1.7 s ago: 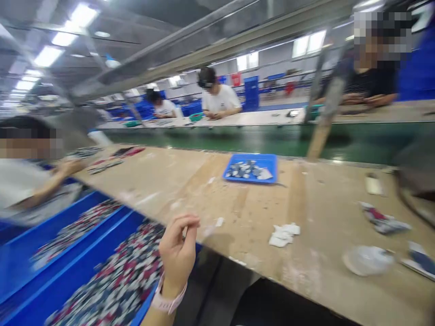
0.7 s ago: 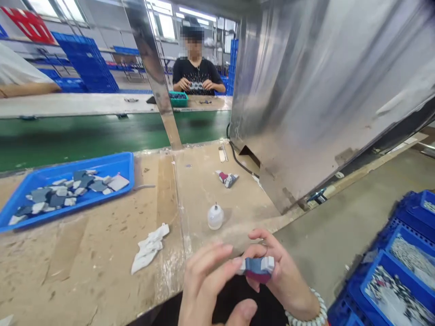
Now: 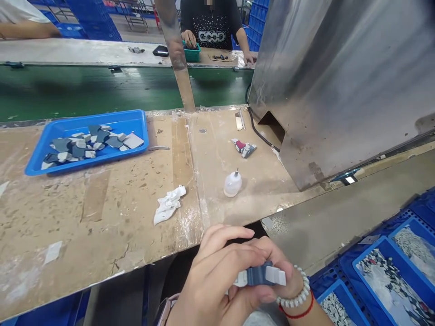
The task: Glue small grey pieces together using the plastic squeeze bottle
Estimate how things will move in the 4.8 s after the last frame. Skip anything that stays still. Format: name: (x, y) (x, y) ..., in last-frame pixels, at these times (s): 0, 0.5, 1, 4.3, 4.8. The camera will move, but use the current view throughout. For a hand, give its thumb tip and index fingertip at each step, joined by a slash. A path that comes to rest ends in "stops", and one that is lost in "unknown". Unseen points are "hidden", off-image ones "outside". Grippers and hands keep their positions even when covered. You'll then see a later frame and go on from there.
grey, white and maroon piece: (260, 276) (256, 297) (209, 234) (199, 215) (203, 218)
plastic squeeze bottle: (232, 184) (232, 184) (232, 184) (275, 214) (263, 200)
left hand: (277, 297)/(266, 270) (279, 320)/(265, 295) (221, 242)/(220, 231) (206, 234)/(204, 229) (196, 238)/(208, 226)
right hand: (286, 274)/(239, 294) outside/(262, 294) (257, 212)/(248, 219) (281, 215)/(267, 206) (262, 200)/(255, 193)

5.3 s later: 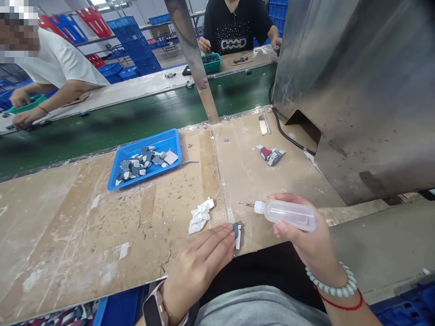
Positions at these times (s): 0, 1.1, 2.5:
plastic squeeze bottle: (287, 215) (273, 244) (281, 196)
left hand: (231, 245)/(237, 239) (231, 229)/(234, 235) (224, 245)/(224, 227)
right hand: (273, 221)/(277, 201) (254, 245)/(260, 228) (278, 201)/(293, 182)

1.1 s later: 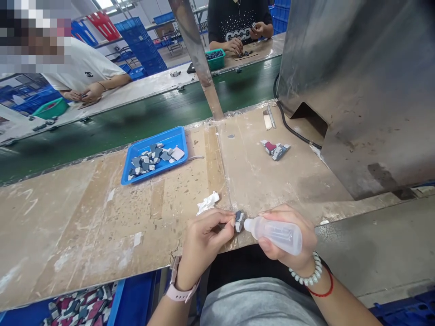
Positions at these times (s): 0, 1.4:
plastic squeeze bottle: (275, 234) (285, 189)
left hand: (235, 221)/(238, 226) (228, 235)/(228, 219)
right hand: (257, 235)/(263, 219) (281, 194)/(298, 175)

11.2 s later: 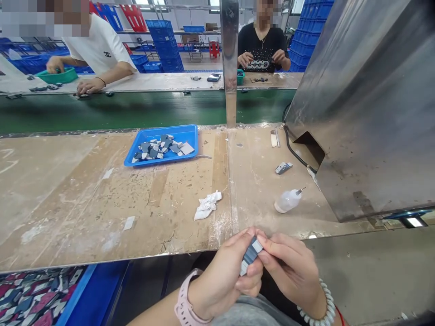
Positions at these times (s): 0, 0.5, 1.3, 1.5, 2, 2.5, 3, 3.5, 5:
grey, white and maroon piece: (250, 254) (249, 237) (247, 222) (247, 221) (247, 224) (247, 224) (248, 224) (248, 224) (257, 232)
plastic squeeze bottle: (287, 201) (287, 201) (287, 201) (287, 201) (293, 218) (308, 222) (303, 229) (296, 230) (311, 222)
left hand: (261, 226)/(264, 242) (242, 223)/(248, 229) (240, 233)/(250, 228) (239, 233)/(251, 230) (236, 236)/(252, 230) (238, 236)/(251, 231) (239, 235)/(251, 233) (240, 235)/(252, 233) (256, 240)/(260, 239)
right hand: (265, 253)/(254, 247) (256, 242)/(254, 230) (288, 230)/(291, 225) (282, 211)/(294, 191) (283, 230)/(287, 208) (304, 231)/(307, 213) (290, 230)/(295, 224) (282, 230)/(289, 226) (307, 217)/(305, 213)

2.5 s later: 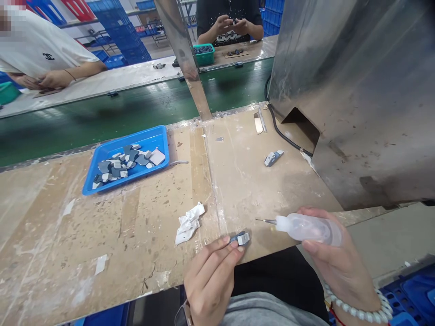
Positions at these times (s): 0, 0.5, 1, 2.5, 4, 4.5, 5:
grey, white and maroon piece: (239, 239) (239, 240) (239, 240) (250, 251) (246, 242) (246, 243) (244, 246)
plastic squeeze bottle: (309, 229) (304, 244) (295, 244) (313, 229) (298, 237) (313, 232) (292, 209)
left hand: (231, 253)/(243, 251) (232, 254)/(244, 253) (233, 254)/(244, 253) (250, 262)/(254, 259) (239, 244)/(241, 259) (240, 248)/(240, 260) (231, 260)/(238, 249)
right hand: (306, 242)/(306, 215) (289, 246)/(294, 235) (279, 244)/(287, 237) (307, 224)/(304, 215) (273, 238)/(290, 231) (292, 232)/(308, 217) (298, 216)/(302, 195)

